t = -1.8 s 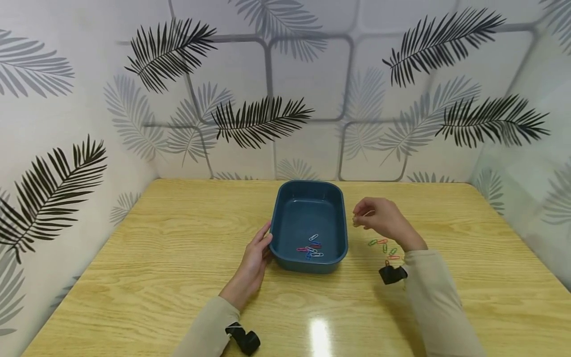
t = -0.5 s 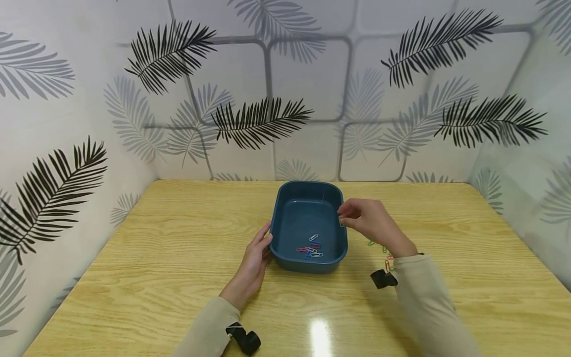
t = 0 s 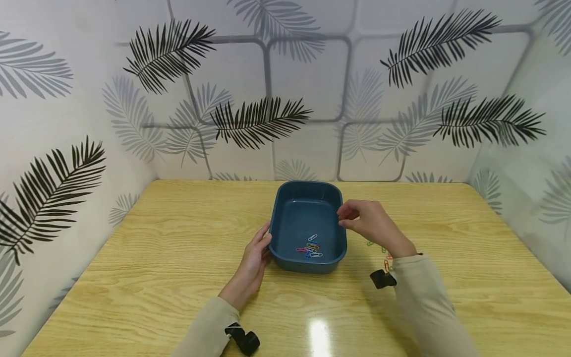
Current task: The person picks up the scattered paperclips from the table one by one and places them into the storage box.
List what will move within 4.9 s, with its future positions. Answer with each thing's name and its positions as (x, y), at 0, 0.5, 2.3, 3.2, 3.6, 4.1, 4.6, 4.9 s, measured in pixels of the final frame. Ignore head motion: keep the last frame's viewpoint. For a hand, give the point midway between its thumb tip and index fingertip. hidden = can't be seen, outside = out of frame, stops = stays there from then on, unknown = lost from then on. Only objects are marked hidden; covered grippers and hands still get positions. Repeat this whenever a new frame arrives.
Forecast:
yellow paperclip: hidden hidden (398, 256) (391, 254) (382, 240) (356, 222) (335, 215) (333, 214)
right hand: (337, 216) (340, 217) (391, 251) (387, 250) (376, 239) (352, 219) (334, 212) (331, 211)

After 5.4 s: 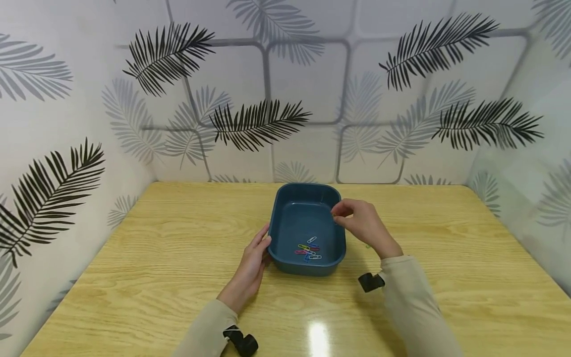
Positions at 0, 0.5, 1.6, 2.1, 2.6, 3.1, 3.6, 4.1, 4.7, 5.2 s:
yellow paperclip: (334, 217) (328, 251) stops
yellow paperclip: hidden hidden hidden hidden hidden (398, 280) (394, 271) (377, 243) (358, 222) (344, 221)
right hand: (332, 213) (331, 214) (358, 226) (386, 255) (398, 272) (393, 276) (389, 265) (370, 237) (353, 218) (341, 216)

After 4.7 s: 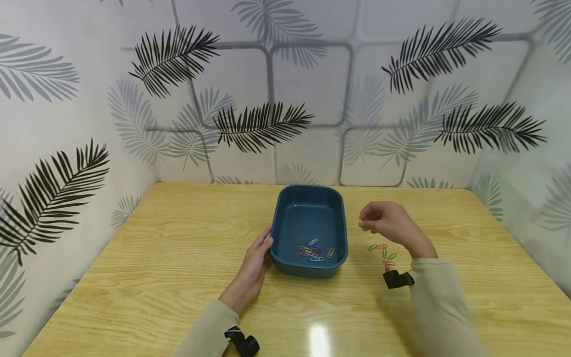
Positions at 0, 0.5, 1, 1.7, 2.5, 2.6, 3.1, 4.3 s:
yellow paperclip: (360, 224) (346, 223) (334, 227) (338, 225) (316, 245) stops
yellow paperclip: hidden hidden hidden hidden hidden hidden (424, 292) (416, 282)
right hand: (355, 220) (343, 218) (332, 223) (335, 220) (335, 220) (343, 224) (383, 244) (409, 275)

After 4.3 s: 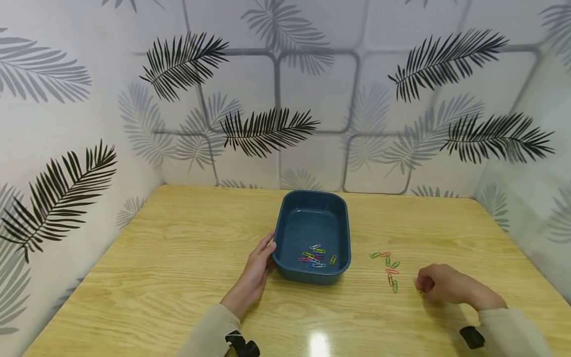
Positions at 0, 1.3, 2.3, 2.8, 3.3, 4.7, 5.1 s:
yellow paperclip: (421, 291) (360, 230) (333, 220) (329, 221) (330, 221) (324, 256) (324, 256)
right hand: (414, 284) (356, 229) (331, 219) (327, 220) (327, 219) (336, 222) (351, 229)

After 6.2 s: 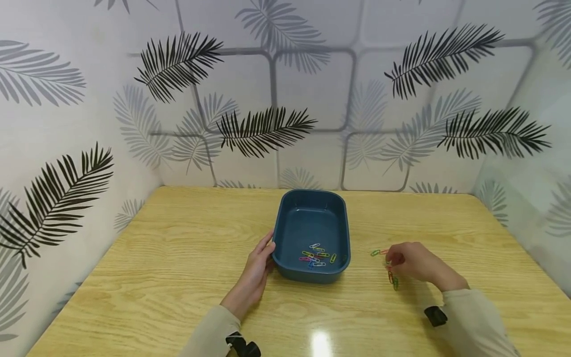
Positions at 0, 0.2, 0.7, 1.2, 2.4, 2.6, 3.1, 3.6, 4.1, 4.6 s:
pink paperclip: (391, 269) (391, 269) (389, 270) (390, 266) (364, 235) (352, 232) (338, 227) (342, 221) (327, 246) (327, 246)
right hand: (379, 261) (379, 261) (380, 263) (384, 260) (357, 225) (347, 223) (334, 220) (338, 216) (340, 215) (340, 220)

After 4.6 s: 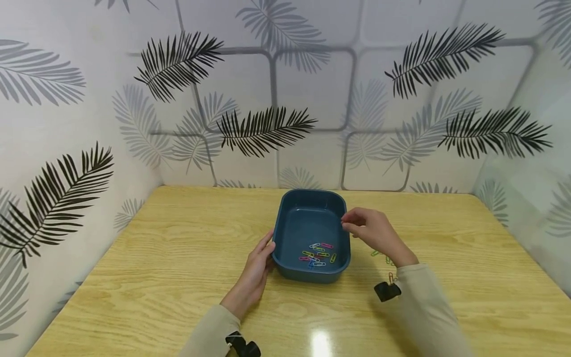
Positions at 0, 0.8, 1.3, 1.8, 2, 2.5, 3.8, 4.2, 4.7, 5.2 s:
green paperclip: (395, 282) (395, 282) (395, 282) (395, 281) (395, 280) (395, 273) (342, 223) (339, 223) (337, 221) (320, 253)
right hand: (340, 220) (380, 256) (383, 270) (387, 274) (388, 274) (392, 267) (339, 218) (336, 218) (334, 216) (337, 213)

